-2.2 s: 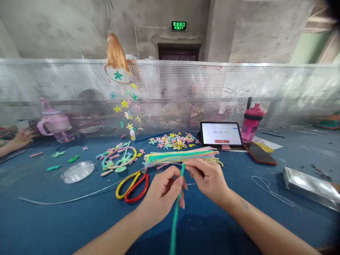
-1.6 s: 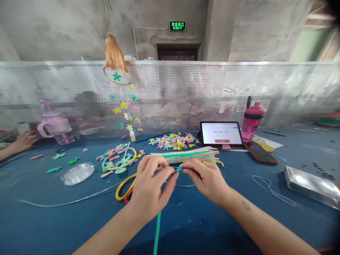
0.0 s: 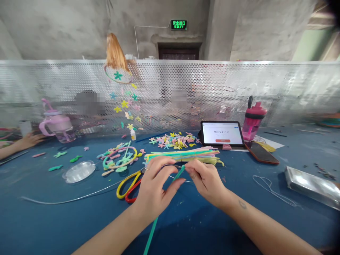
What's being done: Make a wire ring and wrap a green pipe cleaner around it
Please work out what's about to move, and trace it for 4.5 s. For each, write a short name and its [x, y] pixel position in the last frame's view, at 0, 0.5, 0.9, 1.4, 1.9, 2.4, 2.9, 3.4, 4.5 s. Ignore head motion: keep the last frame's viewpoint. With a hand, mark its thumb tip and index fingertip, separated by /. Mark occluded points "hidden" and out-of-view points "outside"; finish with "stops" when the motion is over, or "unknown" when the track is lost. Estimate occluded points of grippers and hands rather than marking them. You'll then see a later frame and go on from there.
green pipe cleaner: [155, 224] [153, 231] [157, 224] [168, 216] [173, 220] [172, 221] [168, 223] [159, 239] [156, 237]
left hand: [179, 178]/[178, 172] [181, 178]/[184, 178] [183, 173]/[183, 176] [182, 168]/[179, 170] [187, 171]/[183, 174] [185, 172]/[183, 168] [187, 175]/[184, 179] [185, 184]/[184, 190] [181, 183]/[182, 187]

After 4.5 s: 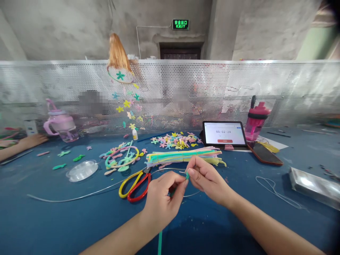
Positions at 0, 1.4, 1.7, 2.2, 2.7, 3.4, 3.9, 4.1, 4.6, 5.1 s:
green pipe cleaner: [160, 238] [171, 213] [172, 213] [175, 215] [176, 215] [166, 217] [166, 219] [169, 217] [168, 213] [174, 212]
thin silver wire ring: [180, 181] [181, 180] [180, 179] [180, 179] [179, 180] [176, 172] [175, 172] [175, 171] [180, 175] [182, 172]
left hand: [185, 184]/[186, 188] [172, 184]/[180, 178] [169, 185]/[178, 179] [168, 183]/[176, 179] [169, 190]/[179, 186] [177, 190]/[177, 186] [177, 193]/[177, 188] [178, 190]/[178, 185] [177, 180]/[179, 185] [173, 175]/[174, 183]
right hand: [189, 168]/[192, 175] [188, 176]/[190, 178] [189, 176]/[190, 178] [190, 179]/[191, 179] [186, 186]/[187, 186] [185, 187]/[182, 186] [185, 188]/[182, 187] [186, 186]/[183, 183] [182, 186]/[185, 177] [178, 179]/[176, 190]

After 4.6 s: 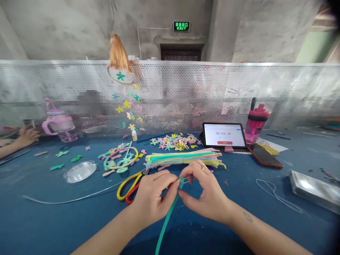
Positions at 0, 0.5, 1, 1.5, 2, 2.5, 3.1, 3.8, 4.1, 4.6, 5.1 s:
green pipe cleaner: [167, 219] [174, 218] [214, 226] [213, 214] [231, 217] [228, 219] [186, 170] [195, 217] [197, 215] [201, 235] [192, 221]
thin silver wire ring: [180, 178] [182, 176] [177, 183] [172, 178] [179, 184] [177, 186] [176, 180] [174, 186] [177, 186] [185, 198] [183, 198]
left hand: [177, 184]/[179, 189] [173, 178]/[174, 187] [170, 170]/[170, 183] [166, 166]/[167, 178] [173, 173]/[175, 186] [169, 179]/[173, 175] [169, 176]/[171, 174] [164, 184]/[172, 177] [166, 181]/[173, 178] [171, 183]/[174, 188] [167, 185]/[172, 191]
right hand: [182, 190]/[185, 180] [178, 183]/[176, 194] [183, 184]/[185, 192] [199, 172]/[194, 183] [188, 173]/[189, 176] [187, 177]/[189, 183] [189, 175]/[181, 181] [177, 178]/[174, 196] [177, 178]/[173, 184] [178, 183]/[171, 173] [176, 186]/[168, 179]

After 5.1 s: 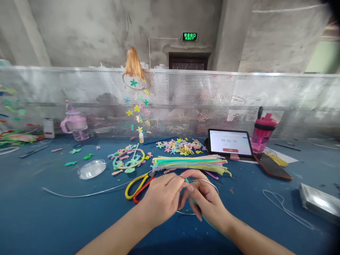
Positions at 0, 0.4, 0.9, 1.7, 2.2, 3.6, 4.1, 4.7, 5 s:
green pipe cleaner: [203, 217] [183, 184] [200, 226] [204, 220] [210, 217] hidden [195, 182] [244, 218] [241, 215]
thin silver wire ring: [194, 196] [190, 196] [189, 194] [187, 183] [189, 181] [206, 184] [193, 183] stops
left hand: [181, 184]/[185, 189] [176, 186]/[178, 193] [177, 186]/[178, 190] [177, 187]/[179, 182] [181, 186]/[186, 180] [201, 193]/[206, 188] [190, 187]/[193, 185] [185, 188]/[191, 187] [184, 188]/[190, 189]
right hand: [188, 185]/[180, 179] [183, 186]/[179, 182] [185, 185]/[185, 185] [185, 181]/[186, 190] [187, 179]/[188, 187] [215, 182]/[207, 181] [200, 180]/[192, 180] [195, 185]/[194, 184] [195, 183]/[195, 184]

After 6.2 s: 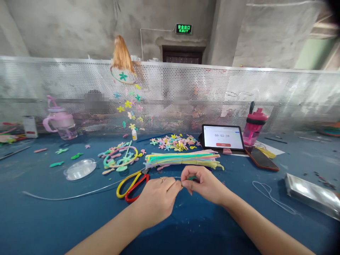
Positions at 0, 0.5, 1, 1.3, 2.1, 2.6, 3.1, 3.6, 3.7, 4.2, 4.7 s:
green pipe cleaner: [192, 178] [193, 177] [224, 209] [231, 214] [198, 201] [207, 225] [196, 229] [200, 228] [193, 229] [193, 228] [207, 230]
left hand: [175, 189]/[179, 192] [180, 185]/[177, 182] [177, 186]/[180, 186] [178, 187]/[181, 188] [176, 183]/[177, 186] [176, 187]/[180, 190] [169, 187]/[178, 182] [176, 187]/[181, 183] [178, 188]/[184, 179] [177, 182]/[182, 181] [177, 186]/[183, 184]
right hand: [183, 184]/[185, 186] [181, 179]/[185, 183] [184, 174]/[185, 181] [187, 175]/[191, 181] [188, 176]/[182, 190] [183, 181]/[187, 187] [185, 183]/[182, 187] [187, 182]/[186, 188] [187, 181]/[187, 186] [187, 180]/[190, 188] [187, 185]/[186, 187]

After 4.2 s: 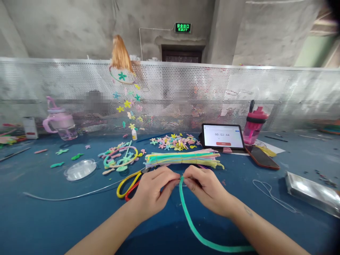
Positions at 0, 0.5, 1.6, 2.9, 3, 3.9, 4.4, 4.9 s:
green pipe cleaner: [192, 227] [207, 229] [207, 227] [179, 218] [181, 219] [195, 217] [180, 220] [179, 221]
thin silver wire ring: [180, 182] [181, 184] [183, 183] [185, 179] [185, 180] [182, 172] [179, 177] [177, 180]
left hand: [176, 182]/[181, 181] [176, 186]/[182, 183] [177, 185]/[183, 183] [180, 180]/[187, 180] [180, 182]/[189, 181] [182, 185]/[186, 187] [189, 178]/[187, 181] [185, 180]/[187, 185]
right hand: [186, 179]/[189, 187] [186, 184]/[185, 186] [190, 182]/[191, 190] [190, 179]/[190, 184] [190, 178]/[191, 185] [195, 176]/[197, 183] [190, 178]/[194, 186] [188, 179]/[193, 183]

